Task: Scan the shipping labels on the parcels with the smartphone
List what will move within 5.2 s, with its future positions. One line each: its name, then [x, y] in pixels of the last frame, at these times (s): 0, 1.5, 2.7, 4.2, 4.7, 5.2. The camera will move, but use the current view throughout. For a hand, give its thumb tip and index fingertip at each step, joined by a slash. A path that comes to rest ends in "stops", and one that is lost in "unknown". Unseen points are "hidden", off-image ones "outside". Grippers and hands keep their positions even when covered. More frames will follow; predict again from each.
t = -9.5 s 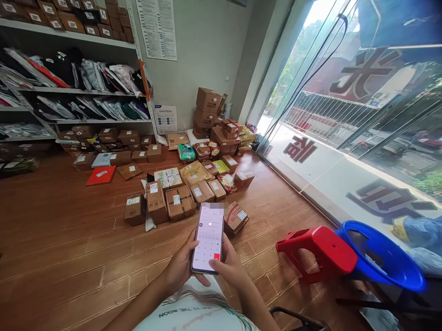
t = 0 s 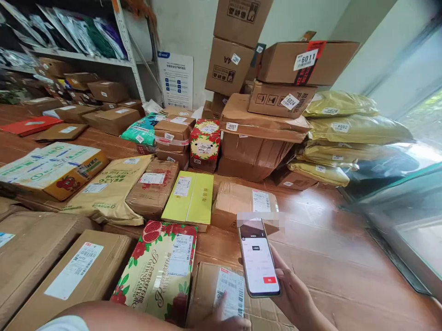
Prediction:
smartphone: [258, 257] [174, 196] [173, 202] [172, 221] [198, 235] [167, 210]
right hand: [274, 264]/[257, 238] [183, 191]/[178, 191] [172, 211]/[178, 194] [173, 241]/[175, 210] [206, 237]/[199, 222] [170, 200]/[167, 203]

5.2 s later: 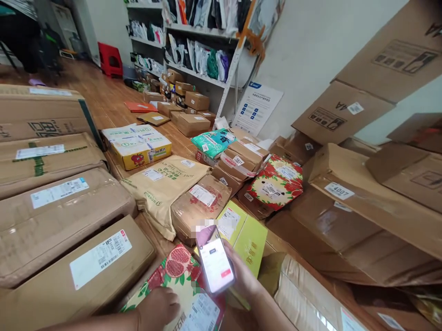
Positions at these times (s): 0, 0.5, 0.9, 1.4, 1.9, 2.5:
smartphone: [214, 257] [210, 229] [208, 212] stops

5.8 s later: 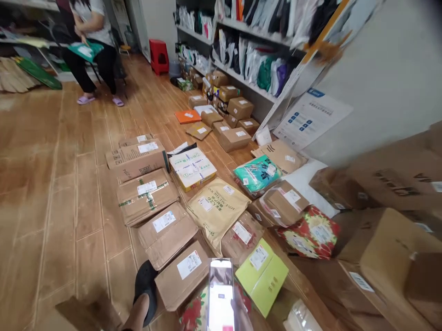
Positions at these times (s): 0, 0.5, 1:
smartphone: [221, 296] [206, 217] [204, 210]
right hand: [229, 296]/[221, 275] [211, 214]/[206, 215] [208, 205]/[204, 206]

